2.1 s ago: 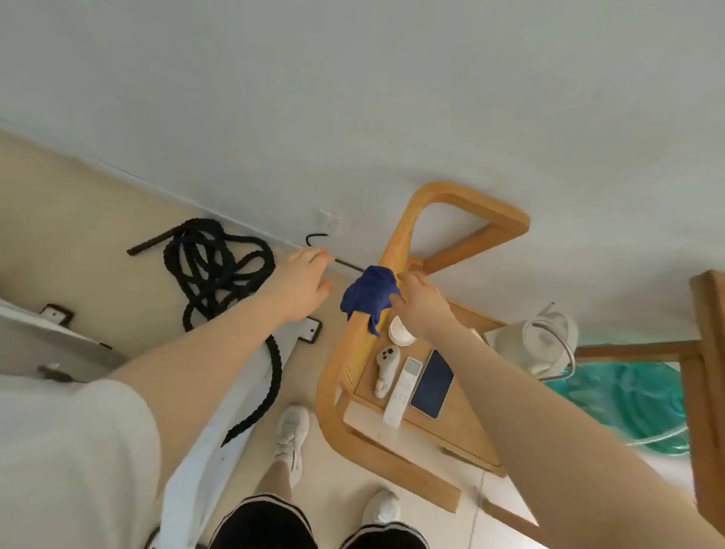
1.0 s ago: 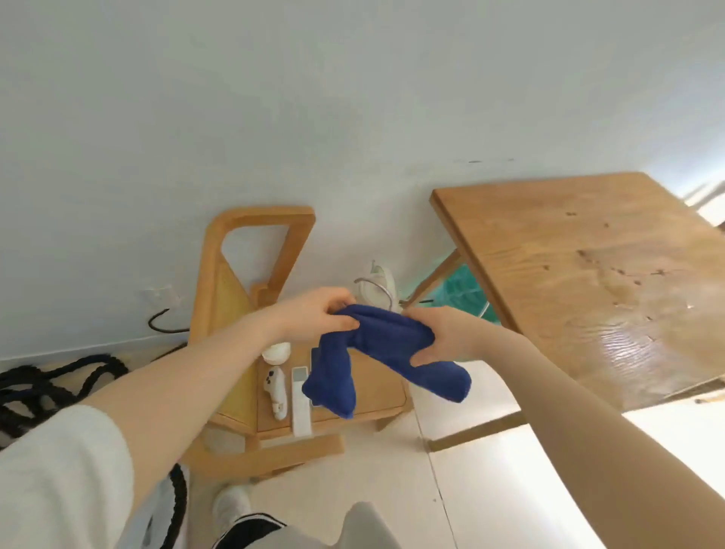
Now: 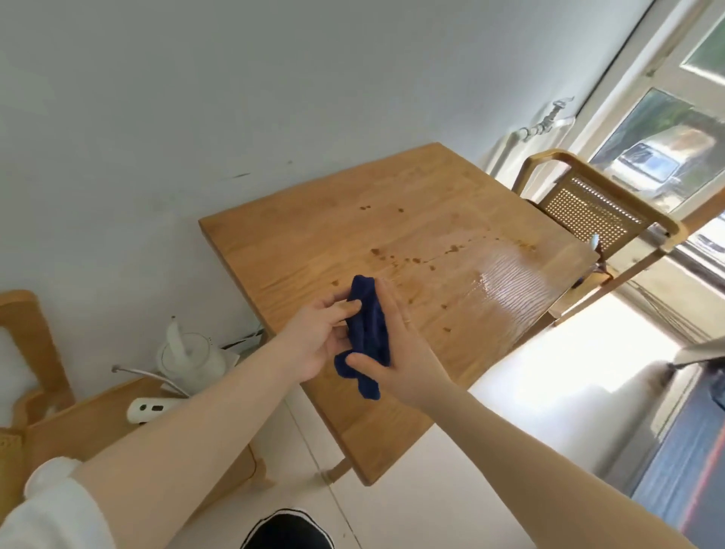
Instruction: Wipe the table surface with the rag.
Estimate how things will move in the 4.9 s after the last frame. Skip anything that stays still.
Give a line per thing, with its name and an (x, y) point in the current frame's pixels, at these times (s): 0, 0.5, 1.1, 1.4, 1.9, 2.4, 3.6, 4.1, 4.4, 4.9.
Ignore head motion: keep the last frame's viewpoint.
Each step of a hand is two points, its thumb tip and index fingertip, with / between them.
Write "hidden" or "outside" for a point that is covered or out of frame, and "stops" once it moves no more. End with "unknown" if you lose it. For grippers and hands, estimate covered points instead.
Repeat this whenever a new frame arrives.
blue rag: (366, 335) (328, 239) (294, 251) (266, 233) (257, 223) (256, 219) (247, 209) (267, 202) (288, 228) (291, 215)
left hand: (361, 303)/(368, 289) (282, 274)/(281, 257) (272, 280)/(231, 262) (268, 279)/(224, 264) (270, 277)/(225, 254) (276, 279)/(231, 250) (278, 281)/(232, 243) (278, 279)/(248, 240) (278, 279)/(248, 242) (275, 287)/(244, 247)
right hand: (346, 347)/(379, 275) (329, 246)/(319, 209) (276, 281)/(252, 271) (239, 248)/(219, 239) (233, 237)/(215, 230) (232, 232)/(217, 228) (226, 219)/(210, 211) (243, 213)/(231, 206) (275, 247)/(259, 245) (275, 230)/(260, 229)

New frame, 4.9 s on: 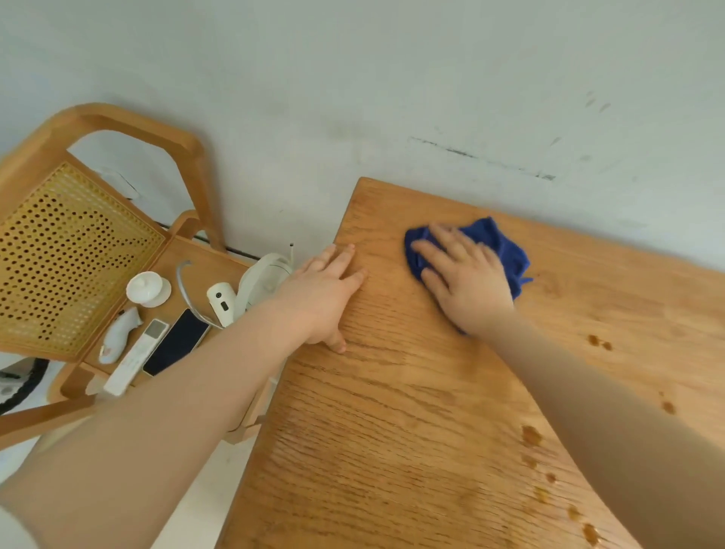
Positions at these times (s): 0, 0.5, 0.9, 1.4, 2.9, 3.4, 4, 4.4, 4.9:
blue rag: (469, 264) (505, 235) (534, 236) (502, 256) (455, 293) (522, 297) (571, 317) (574, 273) (584, 248)
left hand: (346, 344)/(368, 258) (447, 368)/(428, 263) (453, 371)/(432, 259) (425, 342)/(394, 237) (347, 351)/(363, 266) (466, 353)/(438, 272) (499, 377)/(480, 282) (500, 373)/(480, 281) (501, 366)/(479, 275)
right hand: (424, 269)/(416, 245) (458, 232)/(453, 210) (487, 229)/(483, 207) (455, 248)/(448, 226) (410, 300)/(403, 275) (477, 299)/(469, 274) (526, 327)/(505, 300) (529, 265)/(520, 241) (539, 236)/(537, 211)

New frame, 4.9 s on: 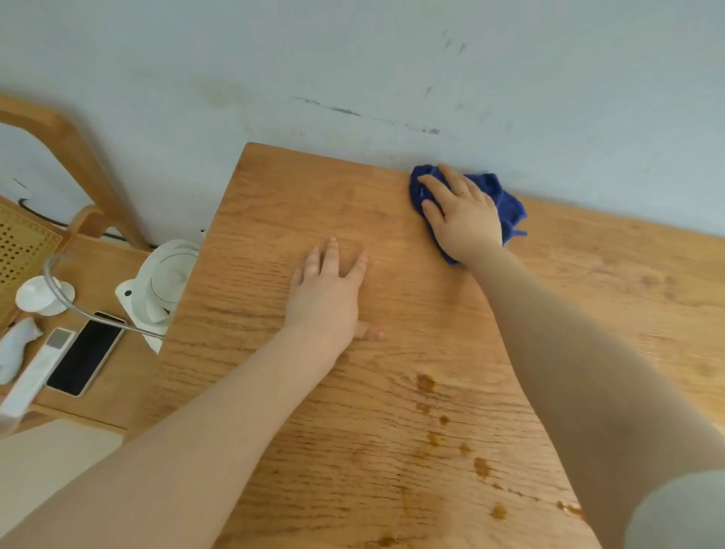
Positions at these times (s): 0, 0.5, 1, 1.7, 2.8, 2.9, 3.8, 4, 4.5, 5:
blue rag: (467, 207) (471, 211) (501, 220) (533, 239) (477, 229) (470, 252) (517, 233) (535, 271) (588, 249) (605, 233)
left hand: (387, 329)/(364, 241) (379, 332)/(358, 242) (380, 333)/(356, 243) (484, 344)/(429, 257) (432, 331)/(373, 242) (428, 339)/(369, 254) (424, 336)/(365, 250) (459, 328)/(421, 242) (553, 367)/(494, 270) (567, 373)/(500, 263)
right hand: (424, 199)/(423, 175) (433, 206)/(427, 185) (460, 215)/(451, 194) (490, 241)/(478, 220) (431, 224)/(423, 201) (425, 253)/(415, 231) (475, 225)/(471, 204) (492, 268)/(483, 247) (550, 241)/(539, 220) (578, 226)/(553, 206)

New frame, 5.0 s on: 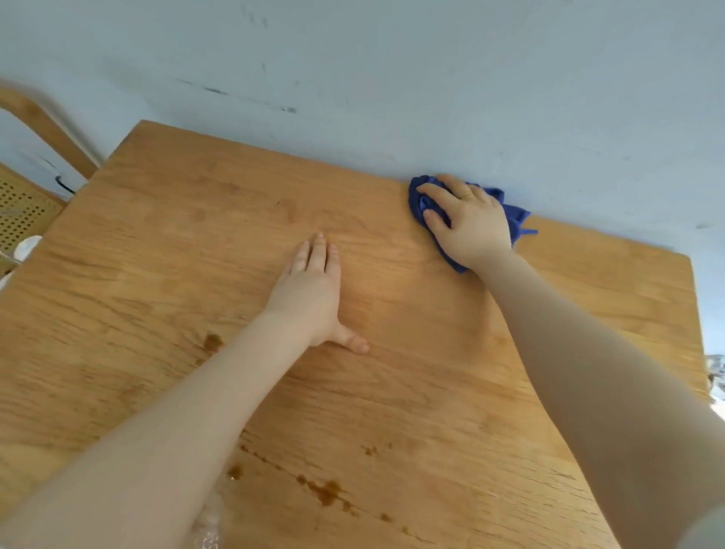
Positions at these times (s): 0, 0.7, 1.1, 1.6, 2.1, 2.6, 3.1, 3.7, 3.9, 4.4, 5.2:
blue rag: (467, 215) (472, 258) (498, 248) (496, 263) (472, 295) (511, 284) (528, 295) (552, 328) (566, 267) (569, 309) (606, 261)
left hand: (371, 351)/(333, 236) (370, 349)/(329, 236) (372, 341)/(331, 228) (371, 344)/(331, 234) (373, 343)/(348, 227) (452, 344)/(411, 253) (456, 360)/(416, 254) (456, 356)/(418, 251) (456, 356)/(418, 251) (455, 355)/(420, 248) (542, 376)/(508, 274)
right hand: (426, 204)/(423, 185) (423, 255)/(426, 233) (450, 238)/(454, 214) (444, 250)/(461, 214) (427, 292)/(428, 262) (462, 288)/(459, 263) (477, 305)/(473, 276) (504, 341)/(488, 308) (515, 265)/(510, 237) (522, 316)/(509, 291) (561, 249)/(556, 227)

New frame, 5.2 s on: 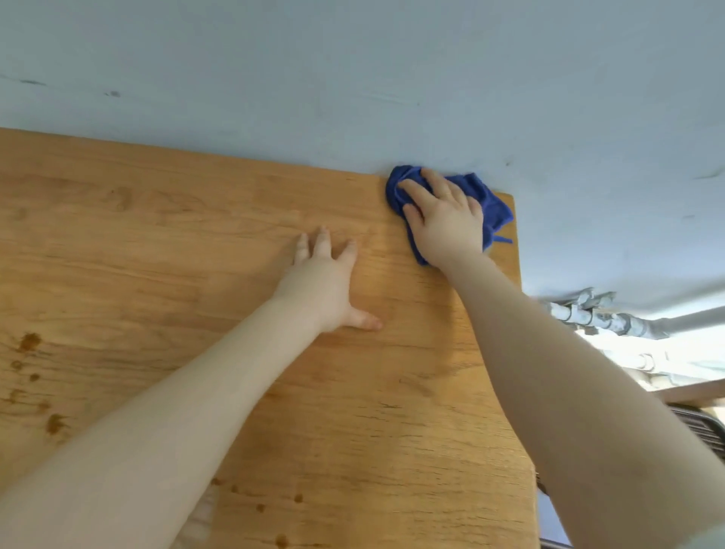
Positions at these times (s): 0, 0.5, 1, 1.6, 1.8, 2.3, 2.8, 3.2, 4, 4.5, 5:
blue rag: (449, 208) (474, 203) (499, 211) (494, 262) (488, 356) (480, 364) (473, 355) (458, 336) (433, 380) (427, 352) (398, 333)
left hand: (385, 321)/(354, 231) (390, 317)/(363, 224) (387, 315)/(361, 223) (385, 313)/(348, 226) (387, 313)/(336, 234) (350, 435)/(313, 316) (341, 431)/(309, 324) (341, 431)/(311, 321) (338, 435)/(306, 320) (335, 437)/(296, 334) (293, 495)/(246, 356)
right hand: (406, 202)/(404, 183) (434, 201)/(430, 180) (467, 206)/(468, 185) (458, 272)/(454, 248) (447, 369)/(434, 344) (439, 366)/(427, 337) (421, 349)/(420, 321) (402, 334)/(404, 300) (385, 401)/(373, 366) (379, 369)/(362, 337) (343, 351)/(330, 319)

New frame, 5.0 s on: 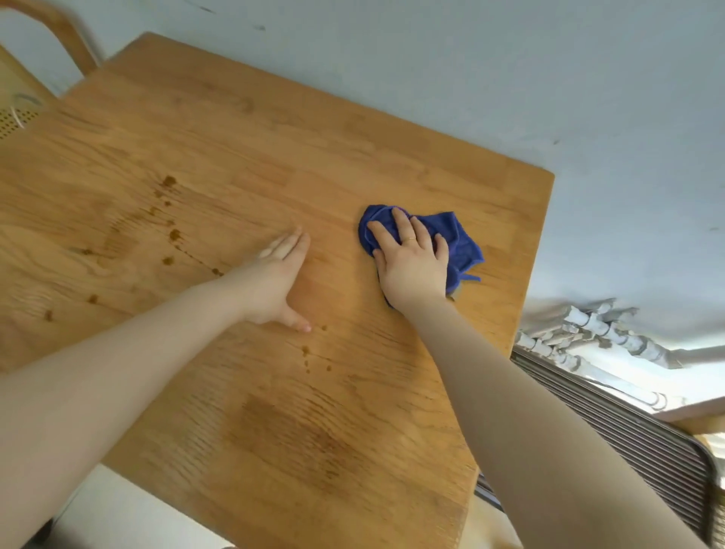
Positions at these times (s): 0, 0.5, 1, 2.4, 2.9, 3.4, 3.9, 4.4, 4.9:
blue rag: (421, 249) (415, 240) (402, 246) (312, 273) (314, 242) (291, 239) (277, 212) (279, 187) (240, 192)
left hand: (316, 329)/(307, 228) (268, 327)/(277, 227) (246, 318)/(259, 216) (241, 321)/(256, 218) (202, 294)/(219, 207) (176, 296)/(208, 196) (178, 288)/(203, 188) (117, 264)/(135, 173) (106, 253)/(132, 161)
right hand: (376, 249)/(372, 227) (374, 244)/(369, 220) (362, 234)/(364, 213) (268, 278)/(275, 263) (268, 240)/(274, 230) (250, 243)/(251, 228) (240, 204)/(243, 186) (242, 176)/(253, 158) (205, 181)/(215, 163)

